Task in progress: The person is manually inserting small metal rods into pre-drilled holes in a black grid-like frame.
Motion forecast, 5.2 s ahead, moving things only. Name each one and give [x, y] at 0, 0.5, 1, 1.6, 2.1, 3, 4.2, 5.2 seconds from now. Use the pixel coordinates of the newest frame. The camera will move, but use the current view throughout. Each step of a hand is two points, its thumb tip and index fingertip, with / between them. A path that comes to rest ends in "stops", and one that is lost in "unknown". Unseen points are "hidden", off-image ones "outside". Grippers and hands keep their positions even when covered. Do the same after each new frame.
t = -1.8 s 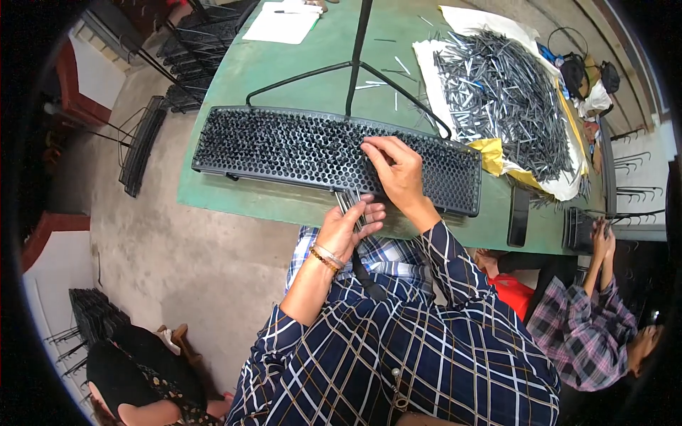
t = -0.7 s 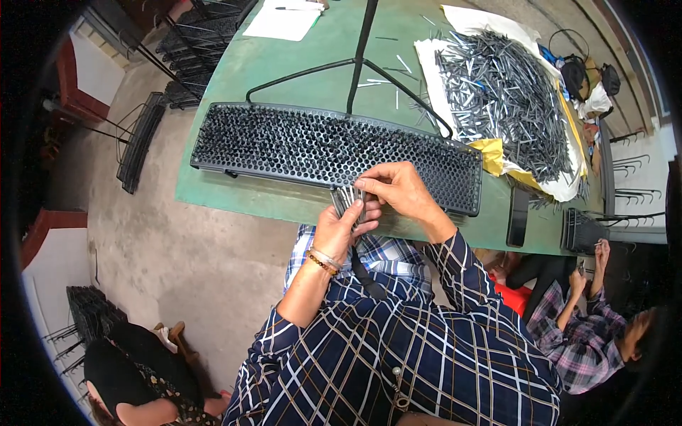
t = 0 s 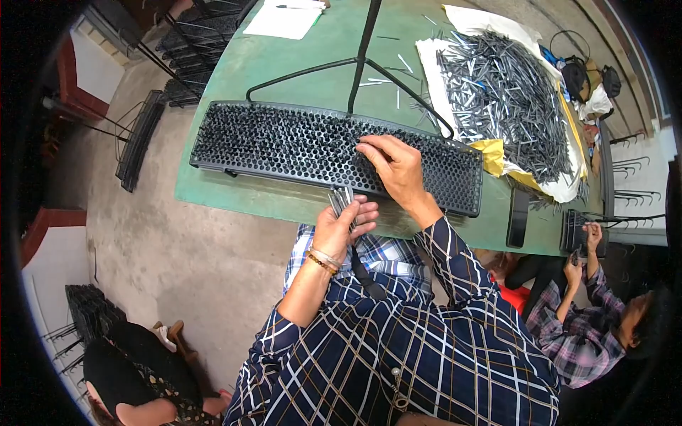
right hand: [364, 149]/[366, 141] [364, 155]/[365, 148] [355, 158]/[358, 148] [356, 158]/[357, 149] [358, 157]/[358, 151] [353, 186]/[353, 182] [351, 164]/[354, 157] [351, 165]/[353, 160]

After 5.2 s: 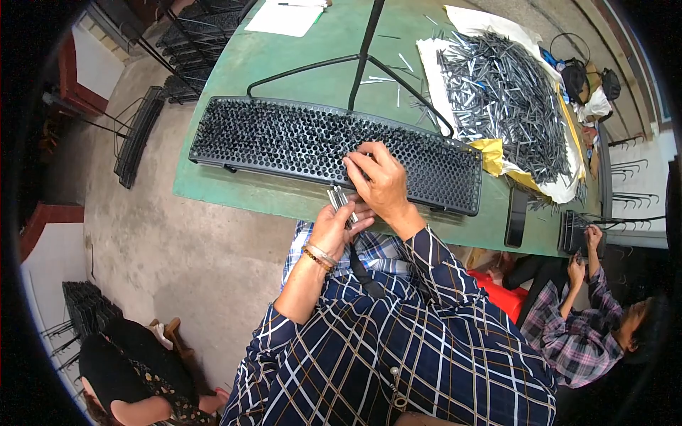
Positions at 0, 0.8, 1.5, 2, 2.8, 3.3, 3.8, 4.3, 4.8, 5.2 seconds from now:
left hand: [351, 202]/[361, 197] [353, 201]/[364, 200] [348, 204]/[354, 198] [343, 204]/[351, 199] [345, 203]/[354, 200] [341, 205]/[352, 205] [340, 201]/[354, 200] [353, 213]/[363, 202] [349, 213]/[358, 206] [352, 210]/[363, 212]
right hand: [351, 162]/[353, 157] [355, 183]/[354, 182] [348, 156]/[348, 148] [348, 167]/[346, 157] [339, 162]/[341, 152] [334, 171]/[335, 164] [343, 183]/[343, 175] [348, 157]/[349, 147] [338, 170]/[339, 160] [348, 187]/[348, 183]

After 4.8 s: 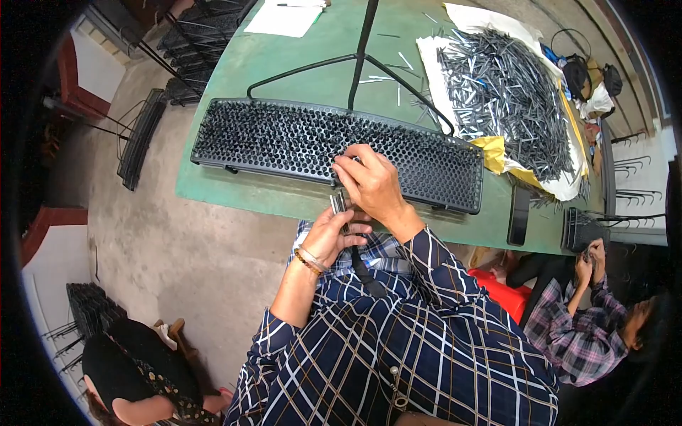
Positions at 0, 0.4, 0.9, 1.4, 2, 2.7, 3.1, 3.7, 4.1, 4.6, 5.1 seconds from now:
bunch of small metal rods: [339, 204] [342, 205] [357, 198] [355, 194] [352, 196] [363, 196] [357, 200] stops
left hand: [350, 212]/[359, 205] [352, 209]/[363, 211] [365, 201]/[378, 204] [367, 195]/[377, 197] [363, 198]/[371, 195] [366, 196]/[374, 193] [368, 202]/[375, 198] stops
right hand: [338, 170]/[338, 160] [348, 187]/[348, 183] [371, 185]/[368, 183] [374, 150]/[375, 139] [370, 163]/[372, 156] [388, 146]/[388, 142] [375, 156]/[376, 143] [369, 159]/[371, 148] [373, 160]/[373, 150] [373, 152]/[372, 146] [367, 149]/[369, 139]

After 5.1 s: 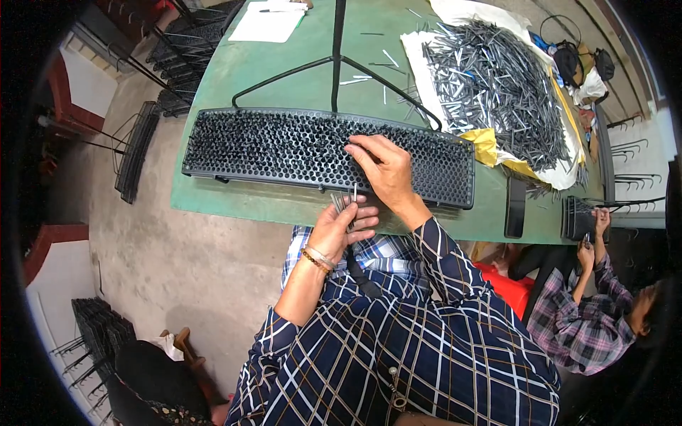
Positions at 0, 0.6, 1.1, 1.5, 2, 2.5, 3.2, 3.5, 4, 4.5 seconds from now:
bunch of small metal rods: [344, 202] [343, 200] [351, 203] [353, 204] [355, 206] [356, 204] [360, 202] [366, 202] [366, 201] [373, 204]
small metal rod: hidden hidden [378, 165] [383, 142] [377, 146] hidden hidden hidden hidden hidden
small metal rod: hidden hidden hidden hidden hidden hidden [394, 170] [395, 135] [383, 137] hidden
right hand: [352, 151]/[354, 141] [349, 166]/[352, 153] [386, 152]/[385, 149] [388, 138]/[390, 134] [382, 149]/[383, 143] [382, 153]/[383, 144] [400, 159]/[398, 153] [399, 137]/[399, 129] [388, 144]/[389, 134] [386, 151]/[385, 138]

